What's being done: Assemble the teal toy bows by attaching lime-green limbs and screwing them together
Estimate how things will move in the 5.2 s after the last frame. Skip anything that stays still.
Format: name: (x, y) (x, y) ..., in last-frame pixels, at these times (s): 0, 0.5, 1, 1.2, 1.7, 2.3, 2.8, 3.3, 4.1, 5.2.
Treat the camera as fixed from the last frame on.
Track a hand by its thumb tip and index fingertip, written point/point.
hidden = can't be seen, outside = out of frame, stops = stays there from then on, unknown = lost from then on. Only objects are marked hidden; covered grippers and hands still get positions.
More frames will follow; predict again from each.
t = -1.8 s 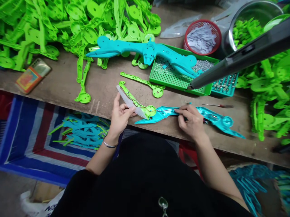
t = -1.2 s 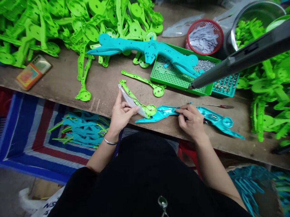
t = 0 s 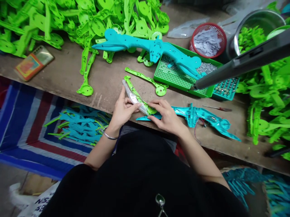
lime-green limb cover: (148, 79) (148, 79) (148, 79) (148, 79) (148, 79) (148, 79) (146, 79) (145, 83) (134, 95) (129, 89)
left hand: (142, 105)/(123, 86) (141, 102)/(125, 85) (142, 104)/(124, 85) (142, 105)/(125, 85) (142, 103)/(128, 82) (141, 104)/(130, 88) (129, 72)/(138, 69) (129, 74)/(133, 75) (116, 77)/(117, 70) (127, 79)/(125, 80)
right hand: (148, 116)/(145, 104) (148, 116)/(145, 104) (148, 116)/(145, 104) (148, 115)/(145, 105) (148, 116)/(145, 106) (149, 121)/(146, 108) (157, 92)/(154, 84) (155, 89)/(152, 86) (140, 105)/(137, 99) (132, 105)/(130, 87)

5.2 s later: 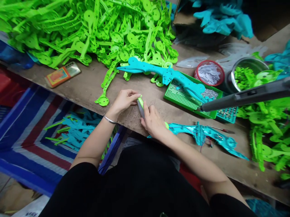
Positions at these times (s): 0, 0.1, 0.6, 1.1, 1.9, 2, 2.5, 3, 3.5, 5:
translucent plastic blade insert: (141, 110) (141, 110) (147, 119) (145, 115) (144, 116) (144, 116) (146, 115) (145, 112) (146, 111) (149, 112)
lime-green limb cover: (142, 104) (142, 104) (150, 116) (149, 114) (149, 114) (149, 114) (151, 113) (151, 112) (151, 110) (153, 112)
gray electric screwdriver: (249, 96) (249, 96) (249, 96) (249, 96) (249, 96) (249, 96) (249, 96) (249, 96) (249, 96) (216, 123)
left hand: (142, 96)/(139, 96) (143, 96)/(140, 98) (142, 95)/(139, 95) (162, 124)/(153, 119) (164, 124)/(154, 120) (163, 125)/(154, 120) (166, 128)/(158, 121) (159, 117)/(154, 115) (166, 124)/(161, 120) (167, 123)/(162, 122)
right hand: (143, 118)/(143, 103) (143, 119)/(144, 102) (143, 112)/(142, 112) (144, 112)/(142, 112) (158, 115)/(161, 121) (158, 114)/(160, 120) (159, 114)/(159, 119) (159, 113)/(160, 118) (160, 112)/(160, 118) (209, 129)/(193, 93)

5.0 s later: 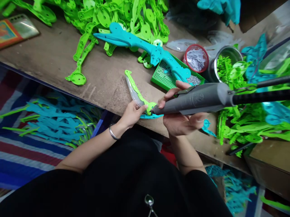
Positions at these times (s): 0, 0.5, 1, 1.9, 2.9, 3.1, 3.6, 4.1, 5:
translucent plastic blade insert: (134, 95) (133, 95) (133, 96) (135, 95) (137, 96) (144, 93) (140, 96) (141, 102) (140, 102)
lime-green limb cover: (139, 94) (138, 93) (139, 94) (139, 92) (143, 96) (150, 94) (146, 96) (145, 98) (143, 97)
gray electric screwdriver: (197, 100) (185, 110) (208, 94) hidden (239, 94) (253, 92) (236, 96) (208, 58) (218, 48)
left hand: (152, 105)/(147, 105) (151, 107)/(146, 108) (152, 106)/(141, 98) (152, 107)/(142, 98) (152, 99)/(147, 100) (158, 100)/(153, 98) (155, 99)/(148, 101) (144, 87)/(137, 85) (152, 109)/(143, 91)
right hand: (191, 103)/(180, 70) (147, 109)/(151, 111) (164, 94)/(167, 84) unknown

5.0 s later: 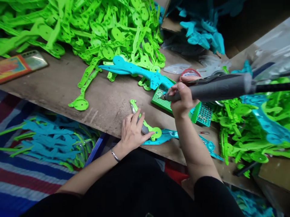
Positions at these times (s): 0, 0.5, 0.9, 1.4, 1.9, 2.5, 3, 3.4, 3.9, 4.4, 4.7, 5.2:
translucent plastic blade insert: (142, 127) (141, 128) (142, 128) (145, 129) (139, 115) (140, 117) (167, 129) (171, 137) (148, 122) stops
lime-green limb cover: (145, 122) (143, 123) (143, 124) (147, 124) (144, 119) (144, 119) (170, 125) (172, 130) (148, 117) stops
teal bow half shell: (177, 136) (177, 136) (177, 136) (177, 136) (177, 136) (189, 140) (209, 148) (217, 151) (181, 134) (178, 134) (170, 134) (162, 131)
gray electric screwdriver: (213, 89) (157, 83) (144, 79) (218, 108) (228, 108) stops
left hand: (154, 132)/(144, 114) (153, 132)/(144, 113) (153, 132)/(144, 113) (140, 129)/(150, 118) (148, 134)/(157, 131) (150, 134)/(159, 123) (157, 126)/(168, 110) (157, 130)/(176, 123) (152, 140)/(163, 124) (157, 133)/(163, 120) (150, 131)/(158, 120) (134, 124)/(145, 115)
right hand: (178, 84)/(171, 82) (135, 84)/(138, 82) (122, 89)/(129, 91) (185, 104)/(183, 100) (198, 126)/(201, 115) (155, 138)/(152, 127) (171, 134)/(173, 124) (176, 139)/(179, 129) (144, 130)/(140, 121) (171, 152)/(165, 144) (221, 151)/(215, 145) (232, 143)/(230, 139)

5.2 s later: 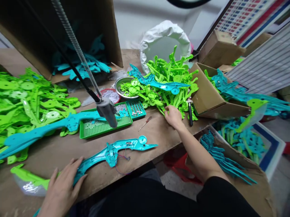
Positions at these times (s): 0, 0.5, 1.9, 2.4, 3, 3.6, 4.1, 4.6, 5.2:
teal bow half shell: (111, 154) (111, 154) (112, 153) (106, 157) (107, 158) (106, 156) (106, 156) (107, 156) (97, 161)
lime-green limb half with round hub: hidden hidden (152, 136) (149, 134) (151, 133) (145, 136) stops
thin red-handled hand tool: (145, 124) (145, 124) (145, 124) (145, 124) (145, 124) (139, 122) (142, 119) stops
thin red and blue LED wire: hidden hidden hidden hidden hidden hidden (120, 159) (117, 169) (134, 147)
left hand: (82, 174)/(82, 157) (83, 172)/(81, 156) (115, 165)/(110, 145) (110, 170)/(106, 148) (110, 172)/(107, 150) (111, 168)/(106, 147) (106, 166)/(106, 148) (106, 165)/(106, 148) (129, 150)/(133, 142)
right hand: (166, 111)/(165, 109) (141, 97)/(137, 91) (146, 140)/(136, 134) (142, 141)/(132, 139) (142, 140)/(137, 138) (140, 126)/(138, 126) (125, 163)/(122, 164) (117, 183)/(111, 183) (139, 154)/(136, 144)

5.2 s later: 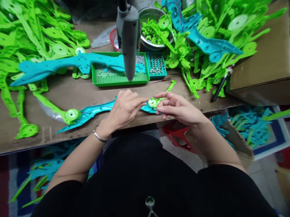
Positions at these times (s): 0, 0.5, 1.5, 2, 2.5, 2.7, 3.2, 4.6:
lime-green limb half with round hub: (165, 94) (165, 94) (165, 94) (162, 103) (157, 108) (157, 108) (156, 108) (164, 101)
thin red and blue LED wire: (152, 102) (149, 91) (146, 82) (144, 88) (139, 95) stops
left hand: (146, 103)/(149, 98) (138, 87)/(139, 88) (168, 124)/(171, 117) (163, 120)/(159, 106) (161, 125)/(156, 112) (160, 125)/(157, 112) (158, 126)/(158, 109) (158, 126)/(158, 106)
right hand: (157, 107)/(154, 100) (169, 106)/(165, 107) (164, 93)/(166, 90) (161, 100)/(162, 99) (158, 105)/(158, 107) (159, 105)/(158, 107) (160, 105)/(157, 107) (163, 106)/(161, 106)

